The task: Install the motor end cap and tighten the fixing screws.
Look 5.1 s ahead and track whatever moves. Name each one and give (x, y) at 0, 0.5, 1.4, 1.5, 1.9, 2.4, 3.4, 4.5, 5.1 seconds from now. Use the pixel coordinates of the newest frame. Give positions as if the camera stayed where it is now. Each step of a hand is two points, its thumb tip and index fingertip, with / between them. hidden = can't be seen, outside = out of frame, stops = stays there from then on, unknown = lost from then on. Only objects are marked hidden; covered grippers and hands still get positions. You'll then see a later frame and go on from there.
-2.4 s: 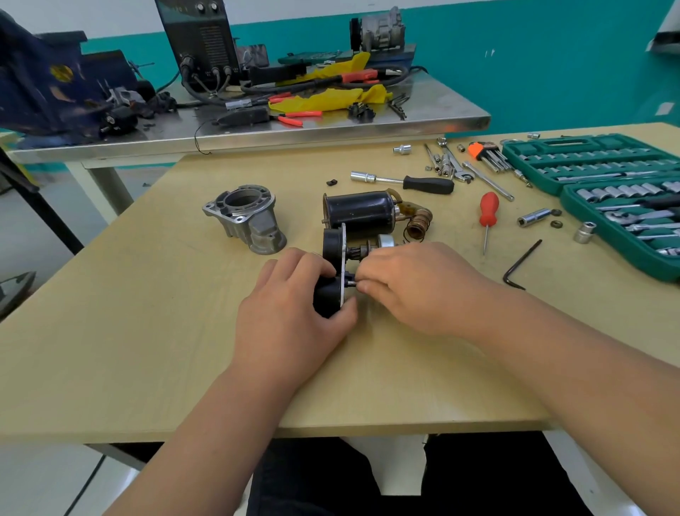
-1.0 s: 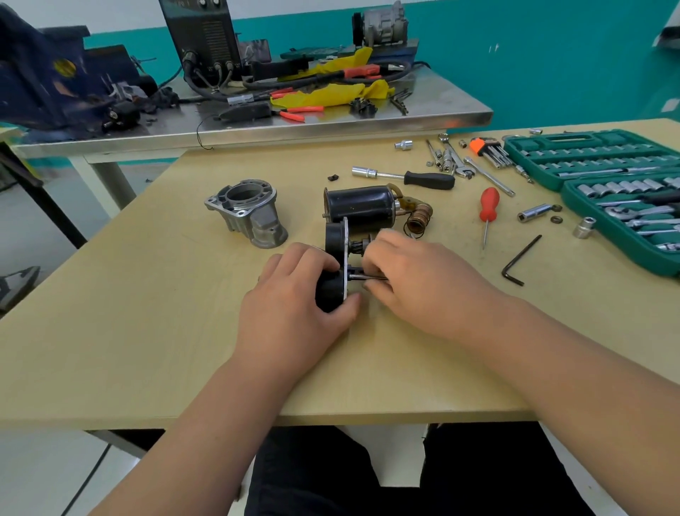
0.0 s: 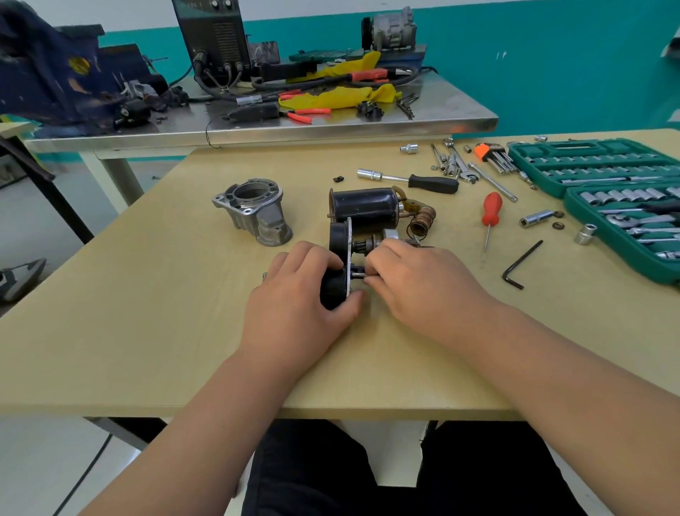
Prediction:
starter drive assembly with plate and black solenoid: (345, 262) (344, 262) (347, 260) (349, 260) (350, 248) (350, 253) (339, 257) stops
silver Allen key: hidden hidden (411, 244) (397, 248) (393, 237) (374, 221) (351, 272) (369, 241) (367, 244)
left hand: (360, 293)/(339, 269) (359, 293)/(339, 268) (365, 295)/(335, 264) (379, 292)/(344, 260) (356, 269)/(352, 281) (346, 263)/(340, 271) (344, 283)/(323, 264) (354, 291)/(324, 266) (352, 290)/(323, 267)
right hand: (362, 270)/(368, 266) (359, 272)/(360, 270) (396, 220)/(388, 210) (381, 225)/(375, 219) (372, 228)/(364, 236) (358, 262)/(361, 288) (352, 272)/(351, 272) (358, 270)/(357, 285) (356, 269)/(358, 277)

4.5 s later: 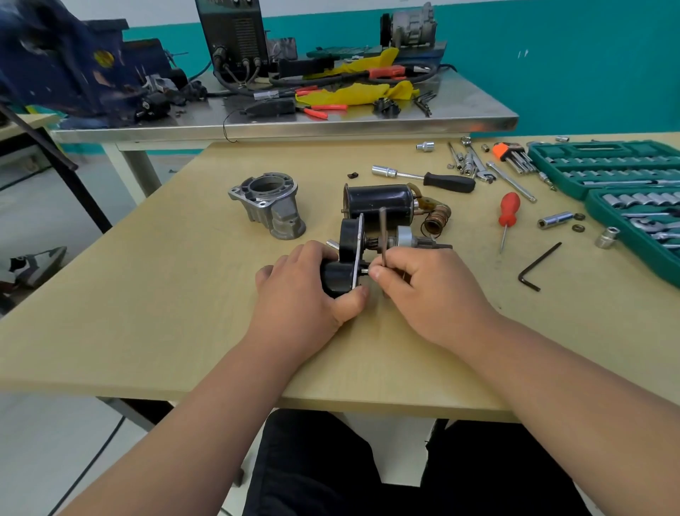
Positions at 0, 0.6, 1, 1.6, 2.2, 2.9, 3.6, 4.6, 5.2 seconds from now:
silver Allen key: (384, 236) (381, 241) (379, 244) (360, 221) (378, 265) (382, 247) (359, 285) (387, 224) (477, 194)
left hand: (366, 286)/(337, 260) (365, 284)/(336, 261) (356, 274)/(336, 259) (360, 280)/(337, 264) (373, 289)/(342, 265) (362, 284)/(340, 264) (360, 280)/(340, 270) (372, 292)/(341, 271) (372, 263)/(340, 266)
right hand: (371, 265)/(369, 280) (369, 264)/(370, 272) (366, 259)/(361, 262) (357, 258)/(372, 284) (368, 280)/(369, 295) (369, 261)/(364, 266) (365, 262)/(358, 259) (368, 264)/(366, 285) (455, 221)/(459, 253)

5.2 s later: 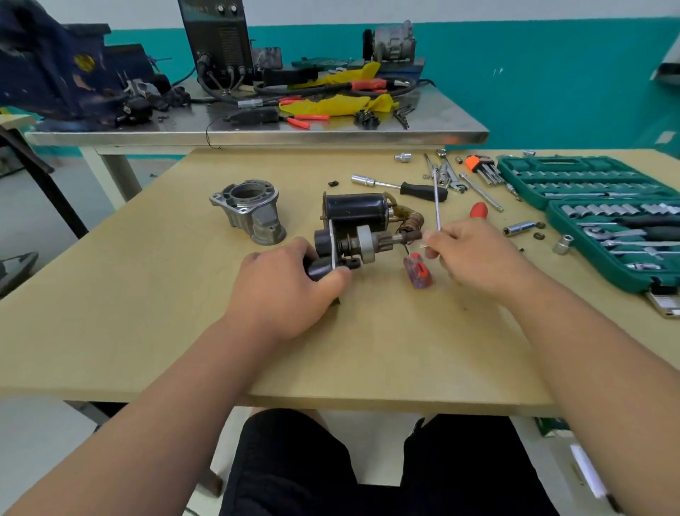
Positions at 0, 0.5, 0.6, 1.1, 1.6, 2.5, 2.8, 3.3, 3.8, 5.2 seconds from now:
starter drive assembly with plate and black solenoid: (336, 253) (333, 251) (328, 252) (318, 258) stops
silver Allen key: (437, 204) (430, 231) stops
screwdriver with clear and red handle: (416, 269) (410, 263) (415, 263) (373, 256) (376, 261) (376, 265) (375, 268) (377, 274) (370, 283) (369, 278)
left hand: (346, 267)/(317, 271) (328, 229)/(298, 262) (320, 235)/(298, 265) (300, 253)/(297, 271) (300, 254)/(297, 273) (299, 249)/(297, 265) (294, 237)/(294, 268) (293, 240)/(292, 273) (305, 258)/(300, 270) (311, 262)/(300, 269)
right hand: (424, 229)/(428, 258) (391, 264)/(415, 253) (406, 257)/(418, 251) (372, 254)/(364, 251) (378, 263)/(362, 248) (375, 268)/(362, 249) (375, 269)/(362, 250) (379, 274)/(363, 263) (368, 256)/(368, 276) (368, 264)/(374, 280)

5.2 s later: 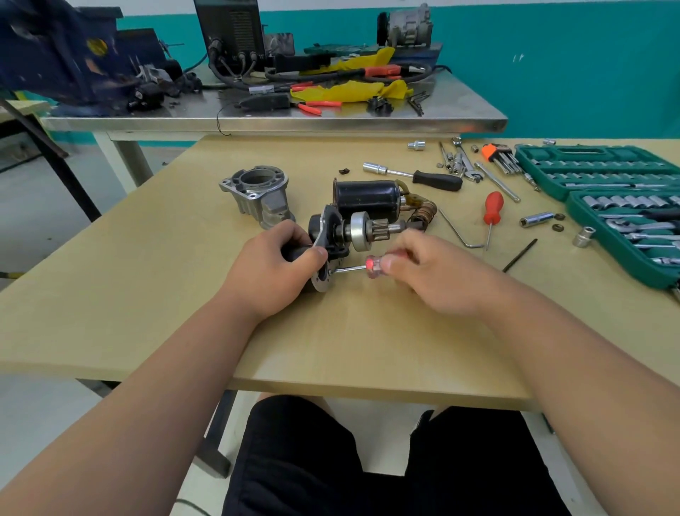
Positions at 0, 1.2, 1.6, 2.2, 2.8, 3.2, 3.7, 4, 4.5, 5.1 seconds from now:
starter drive assembly with plate and black solenoid: (326, 246) (325, 244) (326, 246) (325, 246) (384, 193) (405, 202) (362, 241) (358, 238) (363, 239) (342, 243)
screwdriver with clear and red handle: (379, 266) (376, 267) (383, 260) (384, 270) (450, 228) stops
fork lever with copper plunger: (422, 207) (422, 207) (422, 207) (422, 207) (422, 207) (422, 207) (422, 207) (422, 211) (442, 180) (424, 169)
dark coil spring: hidden hidden hidden hidden (417, 224) (417, 224) (417, 224) (417, 224) (427, 216) (384, 219)
left hand: (320, 249)/(309, 256) (319, 249)/(307, 255) (319, 250)/(307, 257) (317, 248)/(306, 254) (365, 190)/(371, 217) (369, 151)/(359, 154) (330, 155)/(338, 175) (316, 163)/(327, 182) (319, 168)/(339, 183) (306, 178)/(317, 189)
right hand: (379, 251)/(384, 269) (382, 253)/(383, 262) (387, 261)/(377, 249) (381, 251)/(393, 283) (435, 213)/(447, 198) (409, 225)/(429, 165) (434, 169)/(439, 178) (408, 201)/(422, 207) (444, 185)/(445, 181) (425, 178)/(414, 175)

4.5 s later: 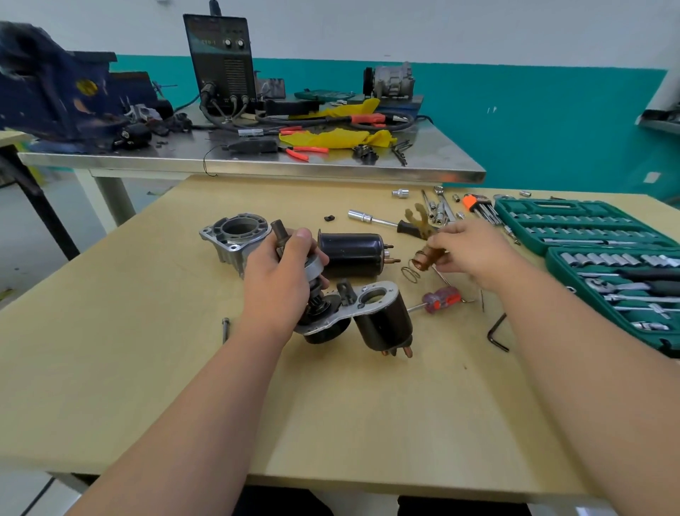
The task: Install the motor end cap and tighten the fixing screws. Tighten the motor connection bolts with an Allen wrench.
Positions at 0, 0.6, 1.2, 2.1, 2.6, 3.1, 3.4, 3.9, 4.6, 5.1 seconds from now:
starter drive assembly with plate and black solenoid: (346, 304) (324, 308) (329, 353) (349, 344) (352, 344) (349, 343) (349, 339) (343, 342) (353, 325) (358, 328)
fork lever with copper plunger: (426, 238) (408, 235) (401, 236) (386, 238) (375, 241) (379, 257) (359, 262) (383, 245) (420, 268) (390, 283)
dark coil spring: (411, 273) (368, 286) (368, 286) (369, 279) (376, 281) (368, 294) (362, 294) (377, 277) (436, 301) (405, 317)
black cylindrical motor housing: (352, 254) (352, 254) (352, 254) (348, 249) (369, 266) stops
left hand: (302, 230)/(322, 245) (288, 240)/(300, 252) (327, 282)/(351, 266) (357, 283)/(371, 278) (366, 285)/(374, 276) (350, 283)/(357, 286) (347, 281)/(356, 288) (330, 275)/(346, 270) (324, 202)/(344, 230) (330, 197)/(352, 227)
right hand: (428, 240)/(429, 237) (409, 238)/(398, 234) (402, 234)/(396, 232) (381, 241)/(383, 238) (370, 242)/(369, 248) (370, 253)/(369, 255) (358, 262)/(355, 263) (383, 256)/(372, 245) (416, 267)/(385, 239) (374, 280)/(356, 277)

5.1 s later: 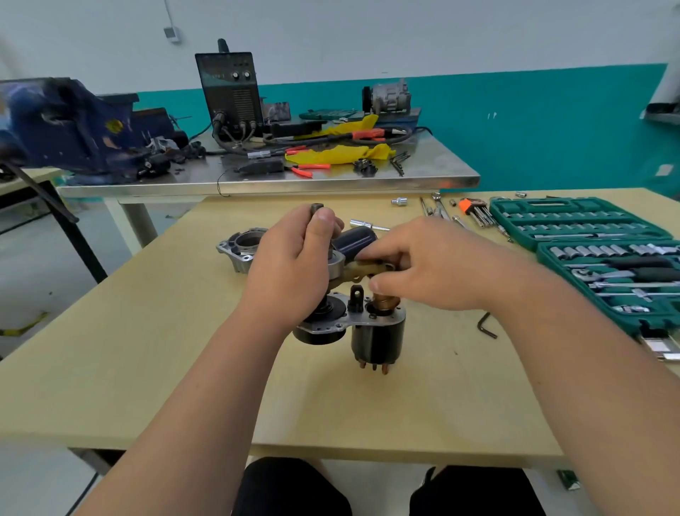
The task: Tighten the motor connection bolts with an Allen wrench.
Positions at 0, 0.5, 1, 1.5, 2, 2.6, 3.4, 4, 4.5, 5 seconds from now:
starter drive assembly with plate and black solenoid: (351, 315) (346, 321) (352, 327) (349, 325) (371, 297) (415, 256) (387, 287) (401, 297) (393, 296) (382, 304)
fork lever with copper plunger: (372, 273) (358, 282) (370, 290) (367, 296) (388, 280) (436, 252) (404, 273) (409, 277) (403, 278) (404, 288)
dark coil spring: (386, 301) (374, 308) (381, 310) (378, 312) (402, 294) (408, 290) (416, 285) (415, 287) (410, 289) (407, 295)
left hand: (321, 207)/(342, 231) (317, 219)/(333, 239) (327, 217)/(342, 237) (320, 219)/(337, 239) (243, 225)/(263, 222) (257, 295)/(262, 300) (271, 282)/(267, 291) (385, 261)/(390, 261) (395, 272)/(382, 259) (388, 293)/(390, 279)
right hand: (364, 275)/(350, 274) (364, 286)/(352, 263) (358, 380)/(353, 259) (349, 380)/(353, 281) (370, 345)/(386, 270) (406, 300)/(441, 240) (382, 331)/(402, 265) (382, 335)/(401, 265) (376, 334)/(396, 263) (377, 343)/(388, 272)

